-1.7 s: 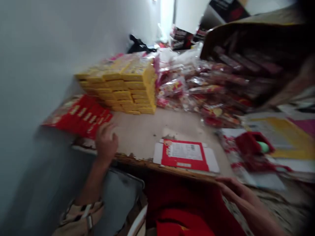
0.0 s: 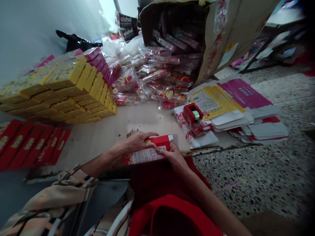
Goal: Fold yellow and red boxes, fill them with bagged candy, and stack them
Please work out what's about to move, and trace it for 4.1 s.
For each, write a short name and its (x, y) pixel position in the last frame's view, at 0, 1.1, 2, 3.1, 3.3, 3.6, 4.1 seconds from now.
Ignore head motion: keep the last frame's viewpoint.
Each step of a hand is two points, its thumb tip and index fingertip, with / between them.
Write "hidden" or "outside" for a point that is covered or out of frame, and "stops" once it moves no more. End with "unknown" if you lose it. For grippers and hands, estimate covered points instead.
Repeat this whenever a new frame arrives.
red candy box: (150, 150) (155, 164) (162, 162) (163, 152) (163, 151) (162, 151) (167, 159)
left hand: (157, 147)/(156, 138) (134, 143)/(134, 137) (150, 137)/(151, 137) (155, 128)/(152, 129) (156, 126)/(153, 128) (156, 128)/(153, 129) (175, 131)/(169, 134)
right hand: (156, 148)/(157, 144) (159, 154)/(159, 134) (169, 137)/(165, 135) (211, 124)/(210, 117) (206, 120)/(206, 124) (207, 121)/(210, 124) (210, 132)/(214, 134)

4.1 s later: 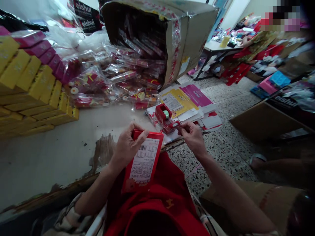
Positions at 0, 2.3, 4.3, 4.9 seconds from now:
red candy box: (144, 159) hidden (102, 135) (109, 140)
clear bag of candy: hidden (132, 114) (94, 127) (106, 130)
right hand: (177, 128)/(180, 129) (125, 108)/(127, 106) (114, 124)/(118, 109) (120, 128)/(116, 127)

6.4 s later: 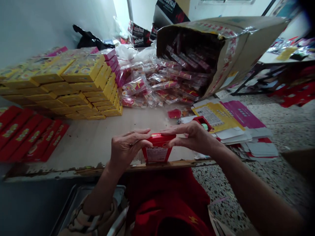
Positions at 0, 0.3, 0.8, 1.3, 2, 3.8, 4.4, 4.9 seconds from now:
red candy box: (157, 149) (156, 146) (168, 176) (175, 182) (185, 186) hidden hidden hidden
left hand: (150, 141)/(152, 138) (154, 151)/(151, 144) (163, 150)/(158, 153) (178, 156)/(175, 158) (191, 148)/(191, 161) (117, 131)/(121, 127) (166, 113)/(166, 112) (279, 132)/(291, 129)
right hand: (167, 142)/(160, 132) (170, 145)/(159, 140) (219, 131)/(217, 134) (222, 145)/(221, 148) (210, 164)/(208, 170) (164, 186)/(163, 181) (273, 159)/(262, 158) (287, 152)/(281, 149)

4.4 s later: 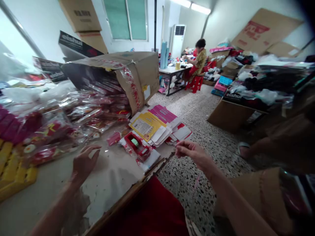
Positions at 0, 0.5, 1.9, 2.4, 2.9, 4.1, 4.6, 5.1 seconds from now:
bunch of flat red boxes: hidden hidden (182, 129) (214, 113) (112, 174) (88, 177) stops
red candy box: hidden hidden hidden hidden hidden (106, 197) (100, 205) (87, 203)
left hand: (98, 149)/(100, 146) (178, 122)/(182, 117) (165, 119)/(168, 117) (167, 124)/(175, 118) (109, 167)/(99, 137) (93, 212)/(102, 198) (99, 210)/(106, 190) (88, 233)/(80, 205)
right hand: (177, 147)/(177, 147) (192, 130)/(191, 130) (175, 123)/(177, 125) (216, 121)/(214, 119) (132, 188)/(140, 182) (108, 201)/(113, 193) (98, 215)/(96, 215) (79, 221)/(82, 219)

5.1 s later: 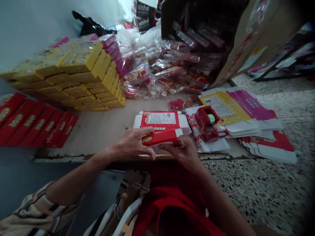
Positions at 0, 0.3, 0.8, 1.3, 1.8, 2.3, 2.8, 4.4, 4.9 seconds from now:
red candy box: (160, 140) (153, 137) (156, 164) (160, 173) (160, 166) (163, 167) (168, 150) (167, 175) (101, 183)
left hand: (157, 158)/(152, 138) (154, 148)/(147, 133) (148, 151)/(136, 140) (144, 142)/(150, 144) (153, 140)/(154, 138) (154, 142)/(157, 140) (168, 122)/(162, 123) (179, 172)/(178, 147) (114, 174)/(127, 145)
right hand: (157, 148)/(157, 147) (160, 140)/(171, 126) (159, 164)/(169, 135) (172, 138)/(167, 144) (172, 142)/(169, 139) (170, 146)/(172, 137) (220, 126)/(219, 131) (184, 154)/(186, 148) (121, 165)/(120, 166)

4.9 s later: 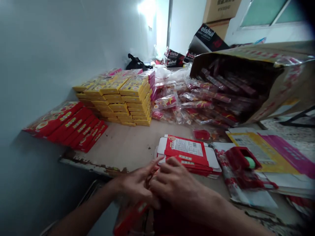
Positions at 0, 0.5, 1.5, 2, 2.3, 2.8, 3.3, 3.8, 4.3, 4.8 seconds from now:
red candy box: (138, 206) (119, 150) (137, 147) (149, 147) (133, 145) (125, 145) (127, 152) (129, 159) (128, 161) (180, 198)
clear bag of candy: (166, 102) (162, 102) (165, 156) (168, 145) (134, 135) (116, 131) hidden hidden hidden hidden
left hand: (153, 201)/(164, 170) (117, 141)/(130, 135) (136, 157)/(146, 130) (152, 160)/(154, 130) (139, 152)/(138, 134) (116, 143)/(110, 136) (119, 140)/(110, 130) (128, 150)/(124, 145) (125, 161)/(120, 157) (176, 165)/(168, 161)
right hand: (158, 192)/(156, 192) (162, 119)/(158, 112) (158, 151)/(157, 149) (171, 142)/(175, 143) (144, 137)/(147, 132) (132, 139)/(132, 128) (139, 138)/(139, 137) (136, 147)/(132, 143) (138, 156)/(127, 154) (296, 176)/(302, 169)

